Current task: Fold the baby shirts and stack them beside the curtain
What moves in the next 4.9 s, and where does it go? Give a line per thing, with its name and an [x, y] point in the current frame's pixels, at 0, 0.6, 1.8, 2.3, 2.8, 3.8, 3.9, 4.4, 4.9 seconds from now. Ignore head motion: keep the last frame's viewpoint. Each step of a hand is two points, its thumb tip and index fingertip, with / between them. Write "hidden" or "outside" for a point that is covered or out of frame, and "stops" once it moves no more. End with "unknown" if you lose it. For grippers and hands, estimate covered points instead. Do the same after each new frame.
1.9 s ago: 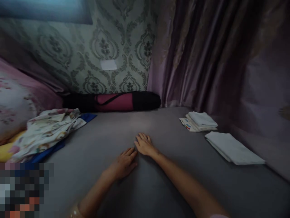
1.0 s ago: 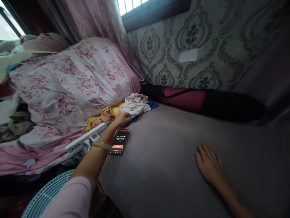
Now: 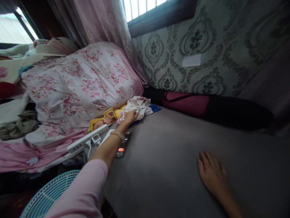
lion-print baby shirt: [138, 109] [139, 109] [212, 129] [222, 180] [202, 167] [189, 173] [189, 175] [185, 175] [188, 171]
left hand: [138, 114]/[136, 117] [150, 101]/[151, 103] [215, 113]/[208, 112] [183, 125]/[184, 127] [187, 132]/[184, 130] [178, 141]/[173, 145] [177, 148]/[172, 149] [176, 147]/[175, 146] [181, 144]/[179, 142]
right hand: [200, 161]/[201, 154] [199, 161]/[201, 154] [200, 137]/[204, 132] unknown

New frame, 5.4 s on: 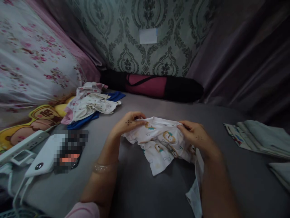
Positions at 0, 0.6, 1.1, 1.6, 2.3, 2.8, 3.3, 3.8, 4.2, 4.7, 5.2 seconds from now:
lion-print baby shirt: [161, 141] [166, 139] [191, 121] [199, 123] [179, 131] [190, 122] [192, 116] [190, 121] [199, 115] outside [162, 164]
left hand: [148, 122]/[147, 122] [149, 115]/[149, 117] [166, 93]/[162, 96] [173, 79]/[166, 89] [165, 87]/[160, 90] [156, 76]/[154, 80] [170, 72]/[164, 76] [166, 74]/[164, 79] [162, 69]/[158, 74] [118, 80]/[122, 71] [150, 121]/[150, 122]
right hand: [179, 126]/[174, 125] [191, 119]/[188, 117] [243, 100]/[223, 98] [251, 85]/[229, 94] [226, 93]/[212, 99] [264, 92]/[234, 97] [253, 83]/[231, 85] unknown

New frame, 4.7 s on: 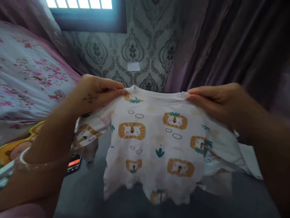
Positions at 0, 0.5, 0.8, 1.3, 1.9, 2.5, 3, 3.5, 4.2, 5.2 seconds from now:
lion-print baby shirt: [155, 145] [151, 156] [151, 154] [152, 146] [152, 143] [151, 143] [154, 145] stops
left hand: [124, 95]/[123, 92] [139, 125]/[139, 126] [140, 124]/[139, 126] [141, 121]/[140, 123] [141, 120]/[139, 120] [145, 128]/[146, 124] [161, 127]/[164, 126] [163, 126]/[167, 125] [170, 130]/[166, 124] [168, 130]/[167, 129]
right hand: [190, 99]/[183, 98] [161, 126]/[161, 127] [160, 126]/[160, 127] [160, 123]/[161, 125] [160, 121]/[162, 122] [159, 124]/[157, 125] [182, 152]/[187, 158] [190, 149]/[192, 151] [205, 128]/[203, 127] [171, 124]/[170, 125]

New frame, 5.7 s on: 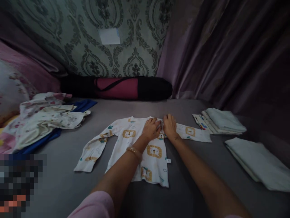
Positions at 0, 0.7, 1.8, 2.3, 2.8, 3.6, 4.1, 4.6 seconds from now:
lion-print baby shirt: [143, 151] [142, 150] [139, 150] [139, 150] [136, 148] [138, 147] [139, 146] [142, 145]
cream baby garment with small print: [49, 122] [49, 122] [49, 122] [49, 122] [49, 122] [49, 122] [49, 122] [55, 113]
left hand: [160, 127]/[161, 122] [160, 126]/[160, 120] [131, 137]/[134, 134] [99, 133]/[100, 125] [88, 154]/[89, 147] [61, 134]/[65, 132] [71, 137]/[71, 133] [66, 114]/[60, 110]
right hand: [165, 121]/[163, 120] [176, 131]/[181, 126] [145, 127]/[148, 120] [145, 126]/[150, 119] [121, 123]/[127, 117] stops

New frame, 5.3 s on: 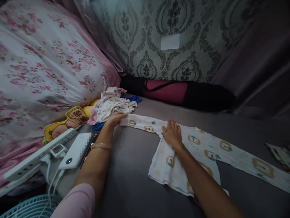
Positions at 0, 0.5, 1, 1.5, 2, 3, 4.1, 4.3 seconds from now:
left hand: [129, 115]/[127, 117] [126, 116]/[126, 116] [126, 115]/[121, 115] [159, 125]/[161, 125] [137, 121]/[137, 116] [150, 132]/[151, 133] [141, 122]/[139, 118] [159, 121]/[160, 120]
right hand: [164, 127]/[169, 121] [164, 127]/[169, 121] [162, 127]/[166, 121] [163, 127]/[166, 121] [162, 127]/[166, 121] [158, 117]/[158, 118] [184, 124]/[180, 122] [198, 128]/[195, 127]

